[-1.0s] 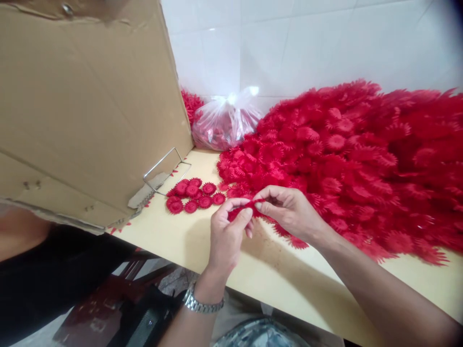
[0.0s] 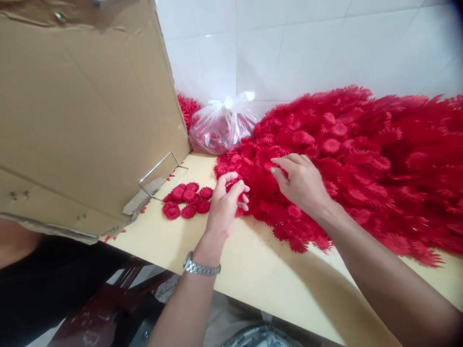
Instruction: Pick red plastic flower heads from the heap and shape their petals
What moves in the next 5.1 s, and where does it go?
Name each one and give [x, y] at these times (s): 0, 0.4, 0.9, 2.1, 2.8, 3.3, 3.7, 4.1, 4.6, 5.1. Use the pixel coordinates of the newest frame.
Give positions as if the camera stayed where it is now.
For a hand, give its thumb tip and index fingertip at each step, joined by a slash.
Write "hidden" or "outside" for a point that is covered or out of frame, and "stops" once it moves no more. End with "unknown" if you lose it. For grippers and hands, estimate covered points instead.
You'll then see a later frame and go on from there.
red plastic flower head (stacked petals): [234, 185] [247, 238] [264, 252] [255, 249] [251, 245] [253, 242] [250, 243] [251, 244] [247, 242] [251, 239]
left hand: [247, 185]/[242, 175] [259, 234]/[259, 226] [258, 242]/[271, 233] [244, 234]/[256, 232] [240, 233]/[254, 231] [243, 232]/[255, 231] [237, 232]/[251, 230] [242, 233]/[251, 234] [235, 231]/[249, 228] [238, 227]/[251, 224]
right hand: [274, 168]/[269, 165] [260, 235]/[260, 228] [263, 248]/[264, 247] [280, 183]/[271, 181] [269, 198]/[263, 202] [252, 239]/[250, 237] [278, 176]/[272, 176] [249, 238]/[247, 239] [271, 186]/[265, 175] [262, 217]/[257, 212]

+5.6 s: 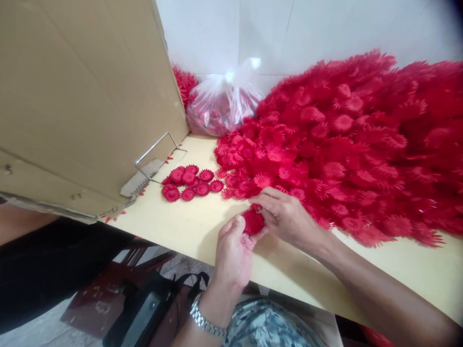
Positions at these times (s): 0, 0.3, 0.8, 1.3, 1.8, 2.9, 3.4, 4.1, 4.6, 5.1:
red plastic flower head (stacked petals): [252, 222] [248, 221] [255, 225] [250, 219] [248, 221] [251, 217] [246, 218] [252, 225] [257, 231] [243, 218]
left hand: [244, 212]/[252, 213] [235, 209]/[248, 207] [247, 214]/[254, 218] [239, 212]/[250, 212] [237, 211]/[251, 216] [241, 211]/[251, 212] [239, 211]/[249, 216] [239, 207]/[250, 206] [262, 229]/[255, 226] [252, 221]/[245, 217]
right hand: [264, 203]/[252, 209] [282, 164]/[275, 150] [258, 211]/[249, 217] [259, 205]/[256, 188] [277, 176]/[265, 171] [252, 213]/[250, 201] [270, 186]/[265, 169] [262, 195]/[245, 199] [250, 213]/[239, 217] [252, 212]/[255, 207]

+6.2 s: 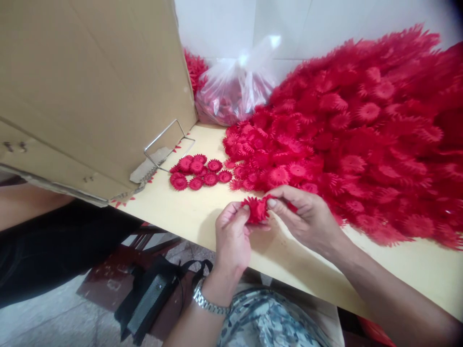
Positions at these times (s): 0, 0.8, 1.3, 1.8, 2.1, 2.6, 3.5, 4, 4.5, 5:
red plastic flower head (stacked petals): [254, 210] [245, 209] [247, 197] [234, 190] [247, 213] [255, 227] [251, 225] [253, 226] [253, 218] [263, 223]
left hand: [253, 205]/[253, 210] [242, 205]/[246, 196] [256, 189]/[252, 204] [239, 185]/[237, 175] [254, 205]/[247, 204] [257, 205]/[254, 226] [255, 213]/[247, 221] [257, 213]/[251, 222] [259, 209]/[256, 212] [268, 203]/[261, 219]
right hand: [268, 203]/[264, 209] [276, 193]/[281, 208] [284, 181]/[302, 202] [292, 186]/[284, 174] [266, 214]/[260, 203] [256, 221]/[260, 222] [291, 202]/[282, 182] [273, 154]/[266, 136] [272, 144]/[268, 135] [274, 199]/[274, 198]

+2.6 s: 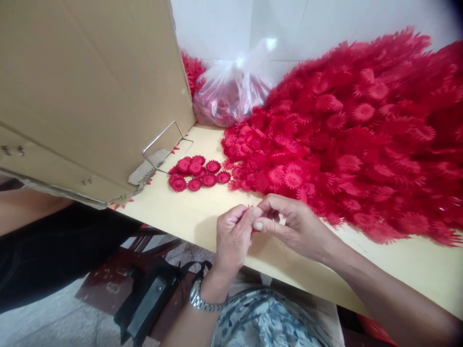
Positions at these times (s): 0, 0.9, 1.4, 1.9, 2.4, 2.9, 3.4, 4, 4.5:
red plastic flower head (stacked petals): [254, 227] [250, 225] [252, 226] [252, 219] [262, 223] [264, 221] [263, 221] [267, 219] [271, 227]
left hand: [255, 206]/[253, 226] [254, 213]/[246, 222] [255, 213]/[250, 222] [258, 209]/[255, 212] [266, 203]/[260, 219] [268, 218]/[263, 219] [270, 213]/[265, 226] [272, 223]/[270, 222] [270, 220]/[270, 222]
right hand: [255, 221]/[259, 222] [290, 202]/[280, 182] [271, 155]/[264, 137] [270, 145]/[266, 136] [272, 199]/[272, 199] [299, 191]/[291, 190] [268, 224]/[272, 223] [273, 223]/[280, 219] [275, 221]/[270, 218]

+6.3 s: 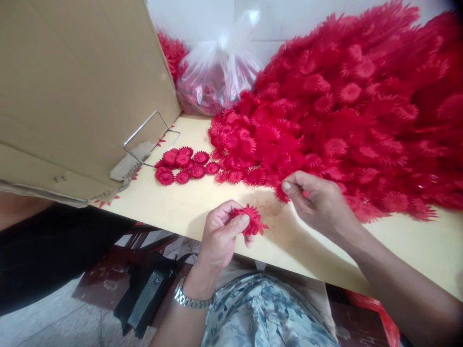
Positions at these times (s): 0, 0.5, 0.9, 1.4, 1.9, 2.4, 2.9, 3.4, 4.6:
red plastic flower head (stacked petals): [250, 221] [249, 214] [251, 212] [246, 210] [254, 220] [255, 220] [244, 221] [252, 220] [255, 213]
left hand: [252, 216]/[244, 219] [253, 210]/[245, 217] [254, 210]/[251, 217] [252, 206]/[245, 214] [258, 212]/[252, 223] [254, 213]/[251, 221] [246, 215]/[243, 224] [254, 218]/[257, 217] [259, 208]/[253, 207]
right hand: [283, 189]/[285, 199] [280, 188]/[283, 200] [256, 217]/[261, 222] [270, 200]/[267, 192] [257, 216]/[263, 225] [264, 213]/[262, 229] [274, 199]/[277, 207] [266, 214]/[282, 221] [260, 216]/[261, 214]

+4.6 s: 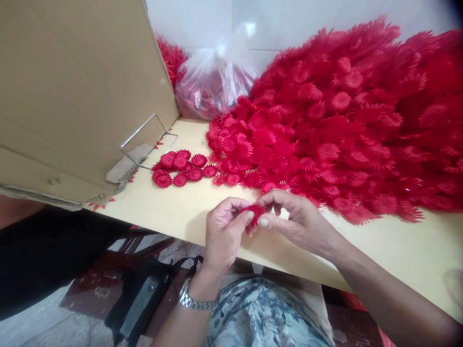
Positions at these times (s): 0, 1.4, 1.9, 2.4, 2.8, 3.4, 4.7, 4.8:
red plastic flower head (stacked petals): [252, 215] [260, 223] [260, 213] [262, 216] [255, 196] hidden [168, 160] [168, 160]
left hand: [256, 210]/[250, 209] [258, 216]/[252, 219] [259, 218]/[260, 220] [262, 220]/[257, 226] [257, 196]/[253, 201] [179, 168]/[185, 164] [239, 203]/[253, 206] [246, 204]/[257, 210]
right hand: [257, 218]/[259, 217] [285, 179]/[283, 167] [263, 210]/[269, 224] [267, 203]/[279, 227] [286, 176]/[285, 166] [271, 204]/[263, 195] [269, 219]/[257, 216] [275, 220]/[262, 216]

